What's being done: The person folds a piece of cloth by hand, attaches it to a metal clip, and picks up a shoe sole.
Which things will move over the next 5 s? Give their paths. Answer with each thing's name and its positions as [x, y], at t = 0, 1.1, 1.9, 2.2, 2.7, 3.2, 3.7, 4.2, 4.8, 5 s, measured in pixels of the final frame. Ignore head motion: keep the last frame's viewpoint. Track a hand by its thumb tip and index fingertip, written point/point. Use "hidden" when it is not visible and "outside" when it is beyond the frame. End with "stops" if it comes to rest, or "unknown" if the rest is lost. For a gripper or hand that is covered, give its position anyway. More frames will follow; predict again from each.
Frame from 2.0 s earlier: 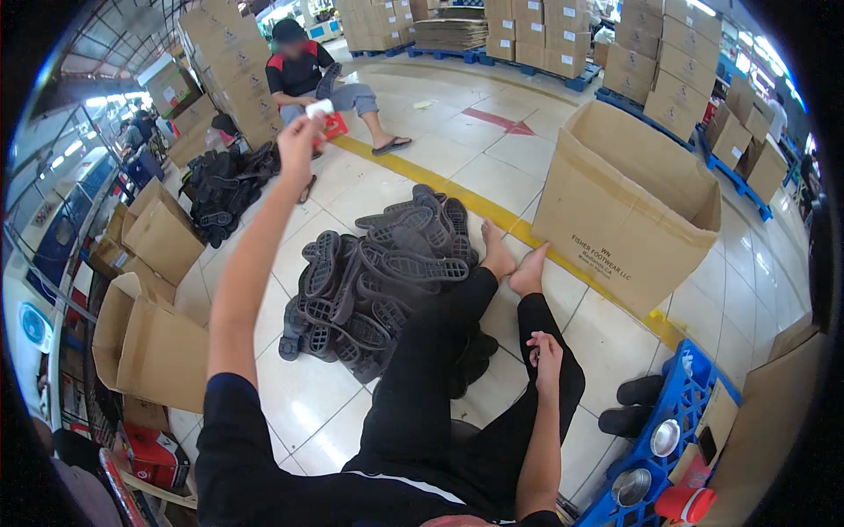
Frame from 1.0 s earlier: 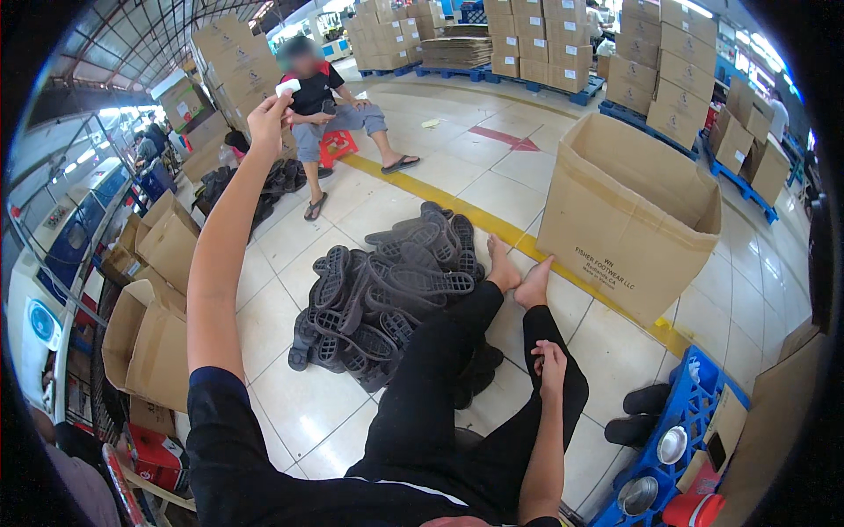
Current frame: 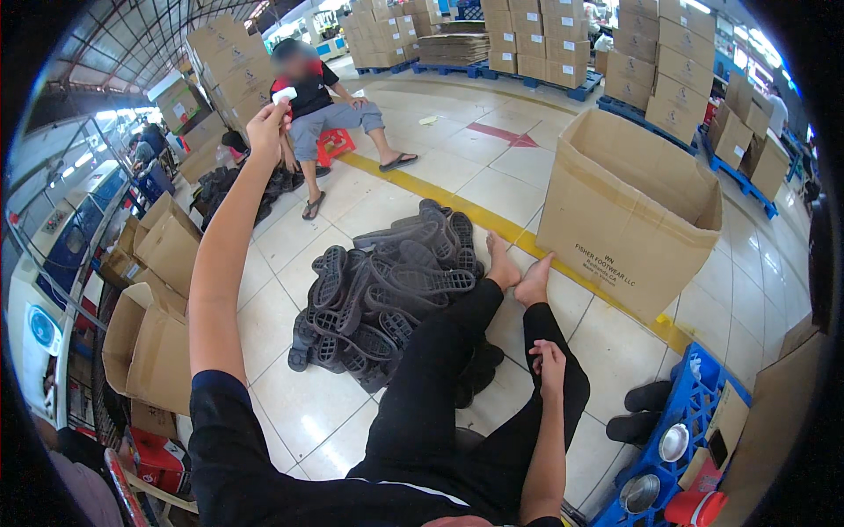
small white cloth: [283, 95] [517, 350] [518, 360] [515, 356] [522, 357] [523, 360] [522, 357] stops
left hand: [286, 97]/[287, 104] [513, 352]/[514, 356] [516, 359]/[523, 350] [515, 353]/[521, 344] [519, 362]/[526, 346] [520, 356]/[524, 351] [516, 352]/[521, 348] stops
right hand: [545, 342]/[536, 344] [518, 355]/[524, 340] [528, 353]/[526, 353] [522, 358]/[524, 353] [531, 353]/[530, 356] [535, 354]/[533, 359] [529, 352]/[529, 350] [524, 354]/[525, 345] [530, 353]/[527, 350] [531, 350]/[528, 350]

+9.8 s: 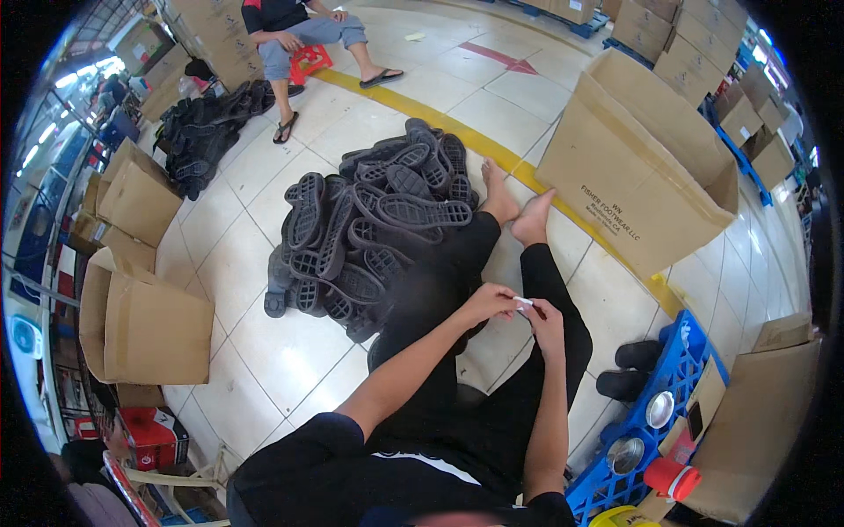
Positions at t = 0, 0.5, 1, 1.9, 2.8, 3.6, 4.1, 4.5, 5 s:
small white cloth: [522, 303] [523, 303] [517, 297] [516, 300] [518, 297] [530, 301] [529, 296] [521, 289] [518, 282]
metal clip: hidden hidden hidden hidden hidden [533, 315] [534, 314] [550, 298] [547, 297]
left hand: [519, 303]/[520, 302] [518, 301]/[519, 302] [513, 301]/[514, 300] [513, 297]/[514, 300] [513, 295]/[518, 293] [525, 302]/[526, 306] [521, 300]/[523, 301] [516, 293]/[520, 291] [513, 287]/[517, 284]
right hand: [527, 307]/[526, 304] [527, 304]/[526, 302] [524, 303]/[523, 299] [523, 308]/[522, 296] [524, 300]/[528, 293] [531, 303]/[532, 299] [539, 296]/[532, 292] [550, 298]/[550, 288] [549, 296]/[545, 287]

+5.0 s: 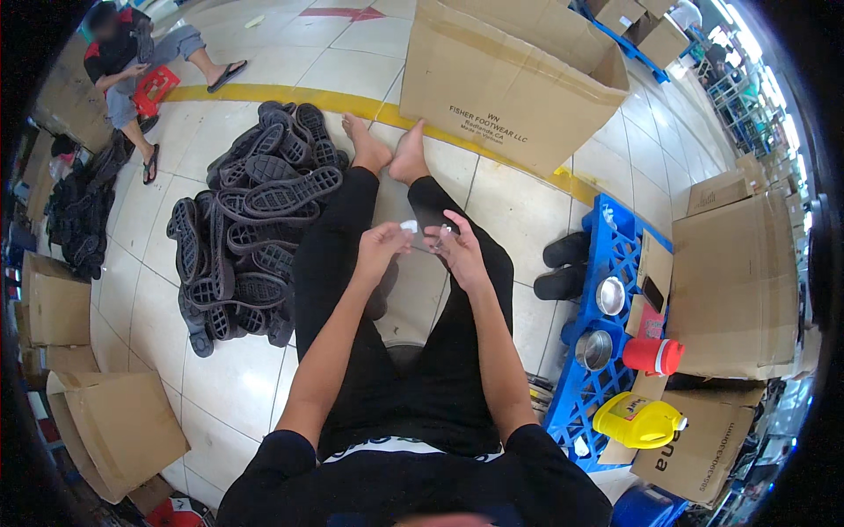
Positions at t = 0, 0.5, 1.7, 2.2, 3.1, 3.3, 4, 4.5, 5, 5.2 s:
small white cloth: [409, 227] [414, 228] [425, 238] [420, 236] [399, 220] [403, 223] [409, 226] stops
metal clip: [444, 231] [449, 251] hidden hidden [418, 238] stops
left hand: [406, 233]/[410, 228] [410, 234]/[413, 227] [418, 242]/[424, 239] [413, 238]/[419, 238] [396, 225]/[401, 224] [397, 226]/[403, 225] [403, 229]/[408, 226] stops
right hand: [446, 229]/[439, 222] [449, 235]/[441, 233] [428, 239]/[427, 235] [436, 234]/[430, 227] [422, 242]/[413, 239] [420, 242]/[411, 240] [423, 241]/[417, 238] stops

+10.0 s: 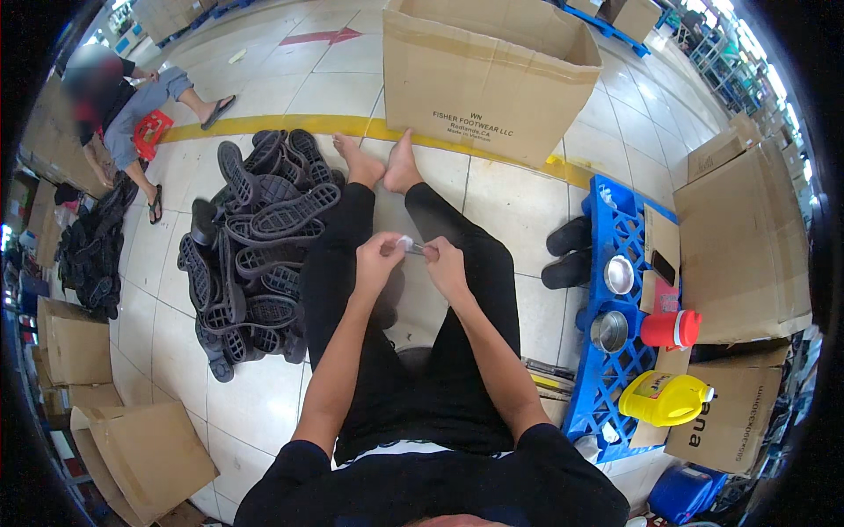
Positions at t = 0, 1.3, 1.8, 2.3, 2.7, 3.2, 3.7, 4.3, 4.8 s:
small white cloth: [405, 242] [413, 245] [410, 244] [407, 243] [407, 244] [407, 244] [413, 243] [415, 245] [425, 232]
metal clip: [418, 249] hidden [419, 249] [418, 249] [420, 250] [419, 250] [423, 250] [423, 251] [433, 241]
left hand: [403, 245]/[400, 237] [407, 248]/[408, 240] [407, 245]/[409, 241] [406, 243]/[406, 241] [403, 244]/[404, 241] [403, 244]/[405, 239] [408, 244]/[408, 238] [406, 247]/[412, 239] [390, 232]/[395, 224]

